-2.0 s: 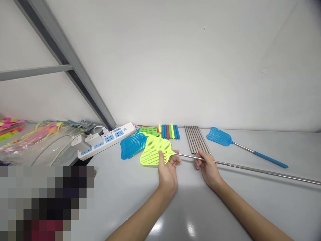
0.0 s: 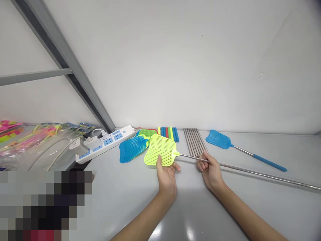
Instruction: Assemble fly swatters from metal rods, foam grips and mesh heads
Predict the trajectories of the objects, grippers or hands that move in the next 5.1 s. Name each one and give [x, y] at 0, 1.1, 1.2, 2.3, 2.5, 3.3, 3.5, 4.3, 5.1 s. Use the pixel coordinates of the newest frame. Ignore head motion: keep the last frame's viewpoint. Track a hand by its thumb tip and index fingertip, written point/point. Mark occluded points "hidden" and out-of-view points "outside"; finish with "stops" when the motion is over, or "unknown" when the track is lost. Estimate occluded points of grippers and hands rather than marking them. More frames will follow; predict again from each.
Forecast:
neon yellow fly swatter with telescopic metal rod: [224, 165] [226, 166] [226, 167] [226, 166] [226, 165] [228, 166] [228, 167] [221, 172] [205, 158]
left hand: [162, 156]/[168, 151] [166, 156]/[166, 157] [166, 155]/[167, 156] [171, 161]/[178, 160] [173, 162]/[180, 161] [177, 164]/[184, 168] [178, 165]/[185, 167] [183, 164]/[189, 178] [165, 154]/[166, 160]
right hand: [205, 151]/[208, 165] [204, 152]/[208, 165] [204, 152]/[208, 165] [202, 152]/[206, 168] [202, 152]/[204, 168] [201, 153]/[200, 169] [202, 153]/[200, 170] [193, 160]/[194, 182] [212, 148]/[215, 161]

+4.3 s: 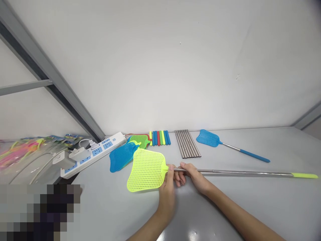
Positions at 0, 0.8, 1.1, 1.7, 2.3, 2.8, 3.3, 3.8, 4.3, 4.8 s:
neon yellow fly swatter with telescopic metal rod: [209, 171] [195, 159] [197, 159] [197, 159] [199, 159] [199, 159] [199, 160] [199, 160] stops
left hand: [173, 167]/[180, 181] [155, 160]/[157, 165] [165, 162]/[169, 169] [159, 157]/[170, 167] [165, 157]/[174, 165] [168, 157]/[177, 167] [169, 158]/[180, 167] [170, 158]/[180, 168] stops
right hand: [182, 162]/[185, 184] [200, 148]/[204, 161] [203, 148]/[206, 160] [202, 149]/[205, 163] [202, 148]/[204, 162] [202, 148]/[204, 162] [202, 149]/[202, 162] [201, 150]/[202, 164] [201, 150]/[202, 164] [199, 152]/[201, 166]

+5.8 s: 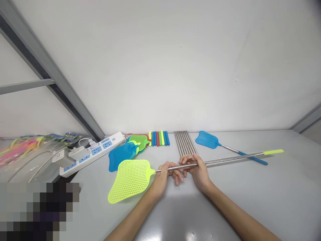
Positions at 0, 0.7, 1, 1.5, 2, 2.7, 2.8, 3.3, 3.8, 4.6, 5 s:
left hand: [170, 161]/[183, 172] [171, 162]/[185, 173] [172, 163]/[185, 174] [173, 163]/[186, 175] [173, 162]/[186, 173] [173, 161]/[184, 170] [172, 160]/[181, 167] [178, 164]/[182, 165] [171, 163]/[178, 169] stops
right hand: [194, 154]/[186, 165] [194, 154]/[178, 159] [193, 154]/[177, 160] [191, 155]/[176, 161] [189, 155]/[177, 162] [189, 155]/[180, 165] [188, 155]/[181, 167] [181, 159]/[185, 168] [187, 157]/[188, 171] [186, 158]/[188, 172] [182, 163]/[184, 173]

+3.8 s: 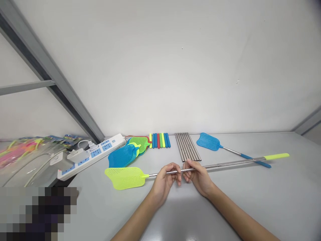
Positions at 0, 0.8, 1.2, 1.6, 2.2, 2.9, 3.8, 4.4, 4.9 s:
left hand: [172, 166]/[180, 172] [172, 164]/[181, 171] [171, 164]/[179, 172] [173, 164]/[179, 172] [175, 164]/[180, 172] [175, 167]/[177, 171] [173, 168]/[172, 168] stops
right hand: [189, 159]/[190, 174] [188, 161]/[190, 175] [184, 166]/[186, 177] [181, 166]/[184, 178] [181, 165]/[185, 179] [181, 164]/[181, 178] [180, 165]/[183, 178] [181, 163]/[185, 175] [181, 163]/[184, 175]

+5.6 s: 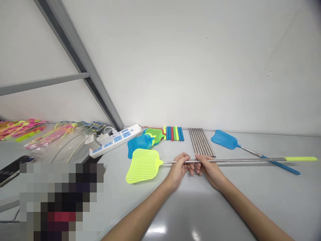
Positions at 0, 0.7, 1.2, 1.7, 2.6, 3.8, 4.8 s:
neon yellow fly swatter with telescopic metal rod: [212, 161] [210, 161] [212, 159] [208, 161] [207, 160] [206, 159] [205, 162]
left hand: [188, 157]/[190, 161] [190, 157]/[191, 163] [192, 157]/[199, 167] [192, 156]/[200, 168] [192, 156]/[201, 165] [191, 154]/[201, 163] [195, 160]/[204, 176]
right hand: [197, 155]/[199, 167] [199, 154]/[199, 168] [198, 154]/[202, 167] [199, 154]/[202, 167] [199, 153]/[199, 166] [202, 152]/[200, 164] [203, 159]/[203, 176]

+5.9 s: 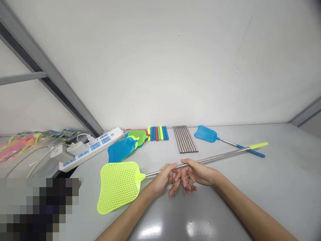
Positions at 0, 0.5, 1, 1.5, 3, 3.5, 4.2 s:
neon yellow fly swatter with telescopic metal rod: [187, 165] [187, 166] [185, 169] [187, 170] [188, 156] [186, 153] [188, 154]
left hand: [178, 164]/[178, 181] [178, 164]/[179, 187] [178, 167]/[178, 191] [180, 169]/[179, 195] [156, 152]/[164, 164] [157, 154]/[162, 164] [159, 154]/[166, 162]
right hand: [182, 161]/[185, 186] [181, 162]/[183, 190] [180, 164]/[181, 196] [179, 166]/[187, 206] [187, 149]/[191, 164] [196, 142]/[200, 157] [193, 145]/[192, 160]

